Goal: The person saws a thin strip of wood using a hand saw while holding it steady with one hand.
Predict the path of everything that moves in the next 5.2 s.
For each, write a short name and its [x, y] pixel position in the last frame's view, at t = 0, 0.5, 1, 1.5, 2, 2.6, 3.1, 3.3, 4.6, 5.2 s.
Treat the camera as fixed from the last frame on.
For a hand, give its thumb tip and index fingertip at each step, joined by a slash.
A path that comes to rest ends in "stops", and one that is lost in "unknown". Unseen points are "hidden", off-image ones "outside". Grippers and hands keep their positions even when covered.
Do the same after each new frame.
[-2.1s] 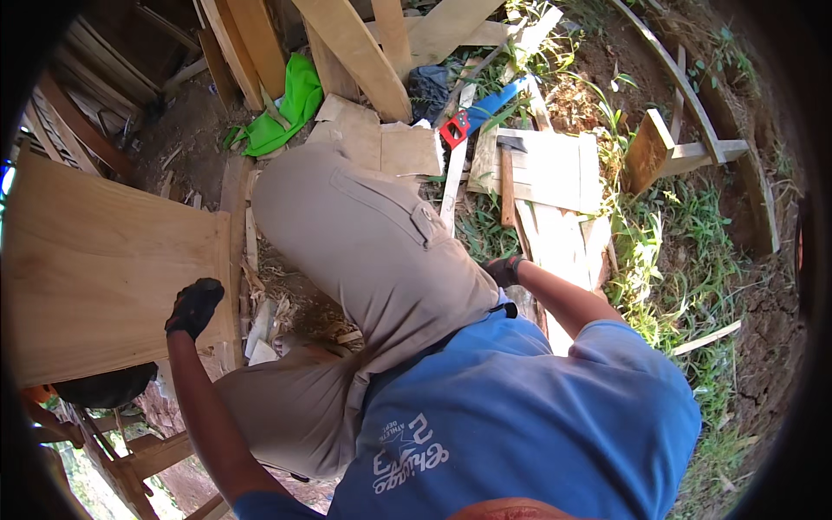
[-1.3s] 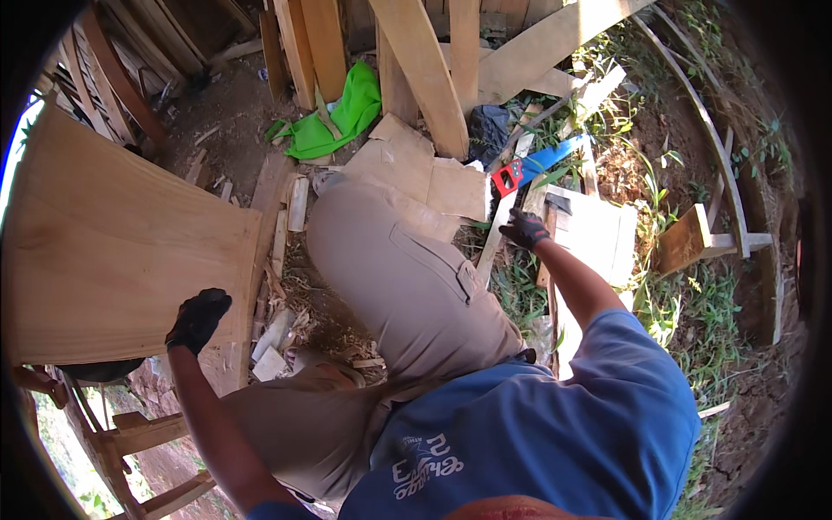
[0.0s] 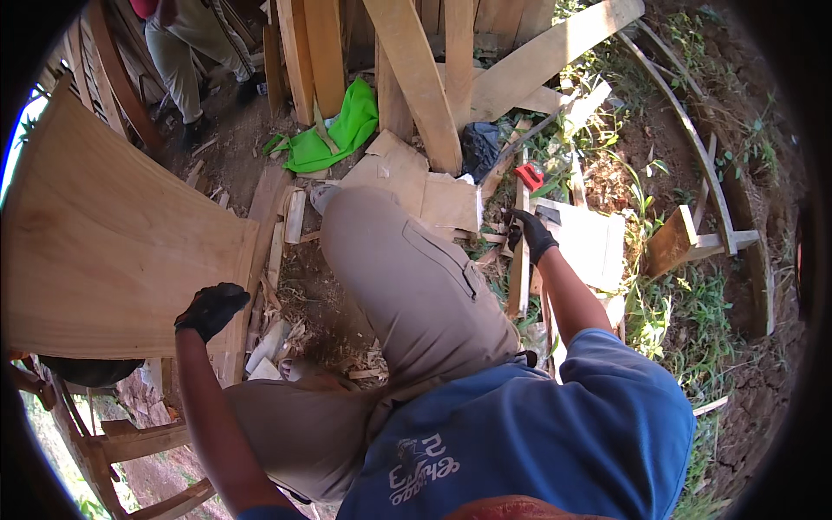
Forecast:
thin pale wood strip: [521, 240] [558, 247] [390, 163] [353, 238] [374, 260] [377, 230] [384, 233] [386, 232] [280, 206] [256, 258]
hammer with wooden handle: [542, 231] [542, 231] [542, 231] hidden hidden hidden [548, 242] [549, 244] [562, 226] [547, 237]
left hand: [243, 297]/[240, 298] [242, 287]/[238, 289] [216, 266]/[193, 251] [315, 311]/[290, 282] [364, 313]/[342, 285] [351, 269]/[323, 253] [349, 281]/[318, 276] [347, 281]/[317, 275] [257, 267]/[222, 263] [254, 284]/[228, 277]
right hand: [513, 212]/[512, 220] [548, 239]/[544, 240] [502, 186]/[486, 161] [357, 233]/[346, 224] [403, 236]/[396, 228] [462, 194]/[458, 155] [522, 276]/[532, 267] [526, 279]/[538, 270] [544, 247]/[555, 250] [538, 229]/[543, 208]

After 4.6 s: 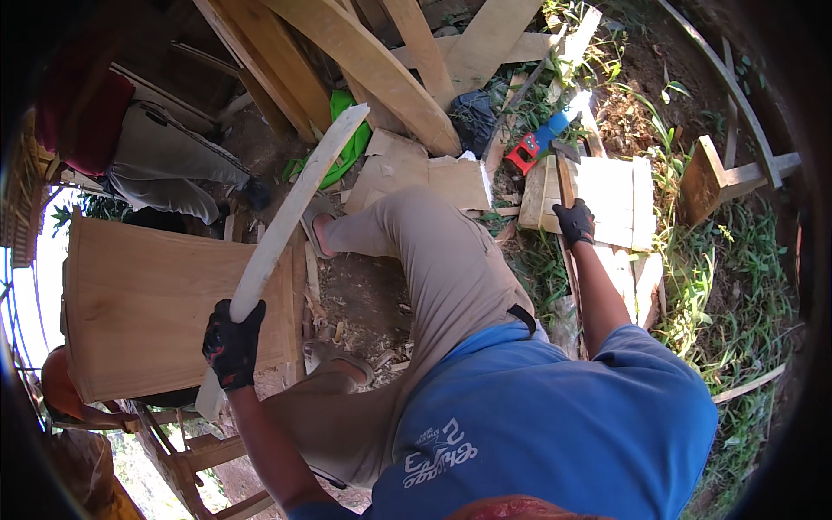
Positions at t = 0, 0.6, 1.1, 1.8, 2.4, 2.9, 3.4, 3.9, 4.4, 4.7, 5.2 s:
thin pale wood strip: [268, 253] [271, 294] [270, 312] [278, 315] [266, 325] [260, 313] [268, 329] [267, 328] [266, 331] [264, 328] [246, 324]
hand saw with red handle: [541, 138] [541, 138] [545, 139] [535, 160] [580, 106] [419, 179] [318, 302] [322, 302] [326, 300] [333, 299] [323, 287]
hammer with wooden handle: [566, 183] [554, 199] hidden hidden [553, 214] stops
left hand: [261, 307]/[236, 310] [273, 315]/[254, 314] [273, 336]/[254, 339] [283, 335]/[261, 335] [273, 331]/[257, 326] [255, 314]/[253, 308] [268, 328]/[266, 325] [268, 326]/[266, 324] [272, 326]/[269, 323] [270, 324]/[269, 320] [252, 321]/[249, 318]
right hand: [556, 208]/[572, 208] [550, 188]/[550, 164] [523, 181]/[527, 145] [506, 199]/[507, 176] [591, 90]/[598, 95] [461, 150]/[449, 142] [346, 281]/[341, 266] [354, 276]/[350, 271] [358, 269]/[352, 267] [371, 268]/[362, 264] [375, 259]/[362, 249]

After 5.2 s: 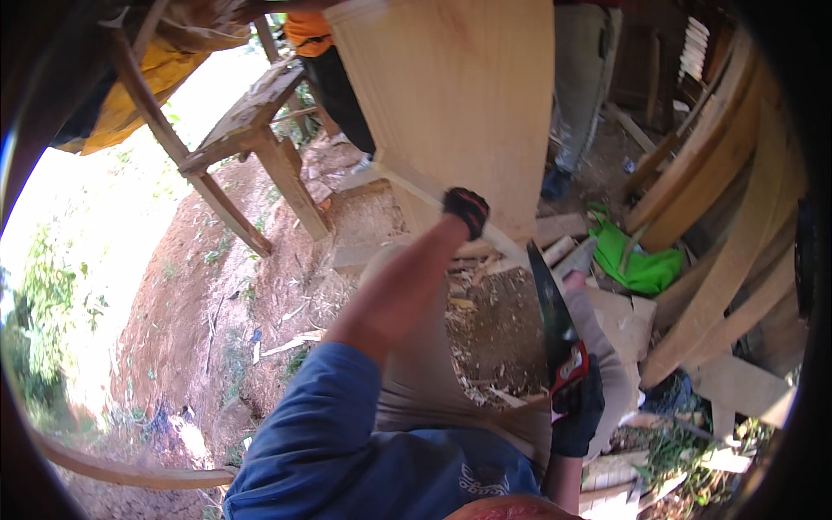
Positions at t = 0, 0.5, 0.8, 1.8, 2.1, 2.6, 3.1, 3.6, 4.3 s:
thin pale wood strip: [465, 214] [463, 239] [456, 252] [449, 261] [459, 295] [488, 257] [508, 269] [510, 268] [514, 265]
hand saw with red handle: [559, 331] [579, 323] [543, 336] [524, 315] [534, 328] [556, 321] [575, 324] [569, 307] [541, 282]
left hand: [472, 222]/[472, 216] [434, 228]/[432, 222] [435, 238]/[439, 229] [424, 253]/[422, 243] [445, 285]/[442, 280] [465, 250]/[462, 239] [479, 257]/[480, 247] [473, 253]/[474, 246] [476, 248]/[480, 240]
right hand: [590, 377]/[589, 354] [591, 381]/[601, 354] [558, 375]/[563, 353] [546, 349]/[544, 333] [542, 352]/[548, 338] [553, 354]/[565, 335] [566, 357]/[579, 343] [575, 341]/[585, 321] [539, 320]/[554, 300]

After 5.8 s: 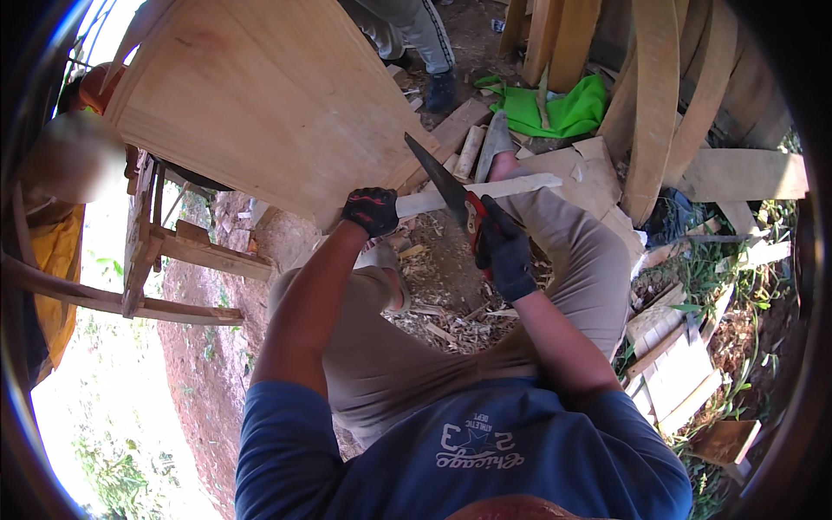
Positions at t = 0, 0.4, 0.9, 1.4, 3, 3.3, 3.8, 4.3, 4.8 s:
hand saw with red handle: [456, 198] [461, 200] [481, 229] [481, 225] [480, 224] [508, 253] [465, 205] [504, 243] [476, 214]
right hand: [485, 224]/[483, 201] [494, 223]/[490, 202] [520, 263]/[516, 236] [524, 253]/[516, 231] [515, 246]/[511, 222] [555, 290]/[548, 262] [491, 215]/[487, 199] [553, 269]/[543, 244] [506, 227]/[503, 208]

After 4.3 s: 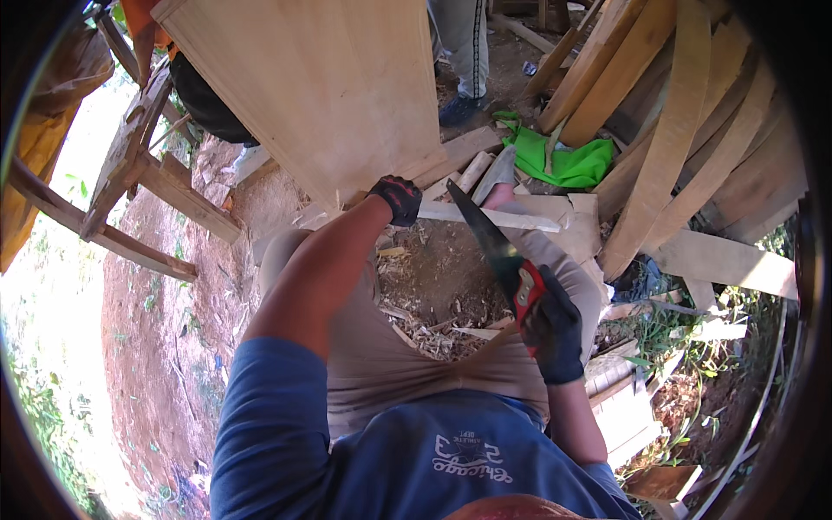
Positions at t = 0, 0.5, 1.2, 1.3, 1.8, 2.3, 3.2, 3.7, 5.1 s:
thin pale wood strip: [446, 211] [446, 216] [457, 205] [456, 205] [463, 201] [515, 256] [513, 260] [512, 260] [515, 269]
hand saw with red handle: [504, 260] [481, 228] [492, 219] [499, 223] [538, 228] [538, 260] [531, 257] stops
left hand: [405, 214]/[406, 204] [399, 221]/[399, 212] [418, 211]/[416, 193] [417, 207]/[414, 191] [402, 199]/[403, 185] [464, 257]/[465, 239] [462, 264]/[461, 251] [464, 265]/[462, 252] [466, 279]/[465, 263]
right hand: [545, 292]/[537, 269] [506, 247]/[506, 230] [504, 256]/[511, 234] [511, 259]/[518, 236] [549, 279]/[559, 251] [541, 310]/[554, 281] [533, 300]/[546, 274] [535, 302]/[546, 276] [544, 299]/[547, 278]

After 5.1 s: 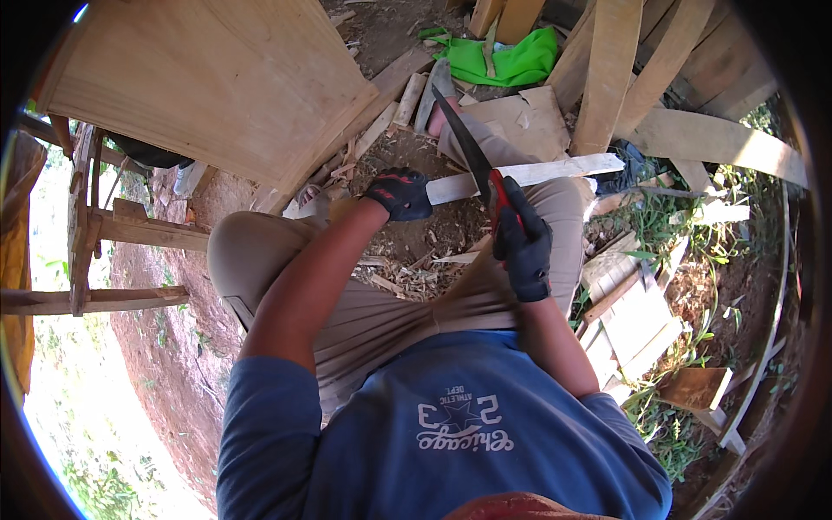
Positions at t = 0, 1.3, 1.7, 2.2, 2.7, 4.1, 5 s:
thin pale wood strip: [473, 183] [470, 177] [471, 179] [469, 184] [475, 185] [333, 194] [325, 203]
hand saw with red handle: [481, 172] [505, 222] [496, 208] [478, 167] [515, 237] [353, 187] [345, 191]
left hand: [423, 209]/[419, 192] [419, 206]/[417, 190] [418, 205]/[417, 191] [421, 210]/[419, 195] [424, 214]/[421, 200] [296, 222]/[290, 210] [263, 238]/[259, 230]
right hand: [507, 210]/[506, 185] [538, 277]/[538, 246] [523, 254]/[524, 224] [502, 195]/[501, 171] [546, 280]/[548, 250] [383, 214]/[378, 187] [377, 207]/[371, 190]

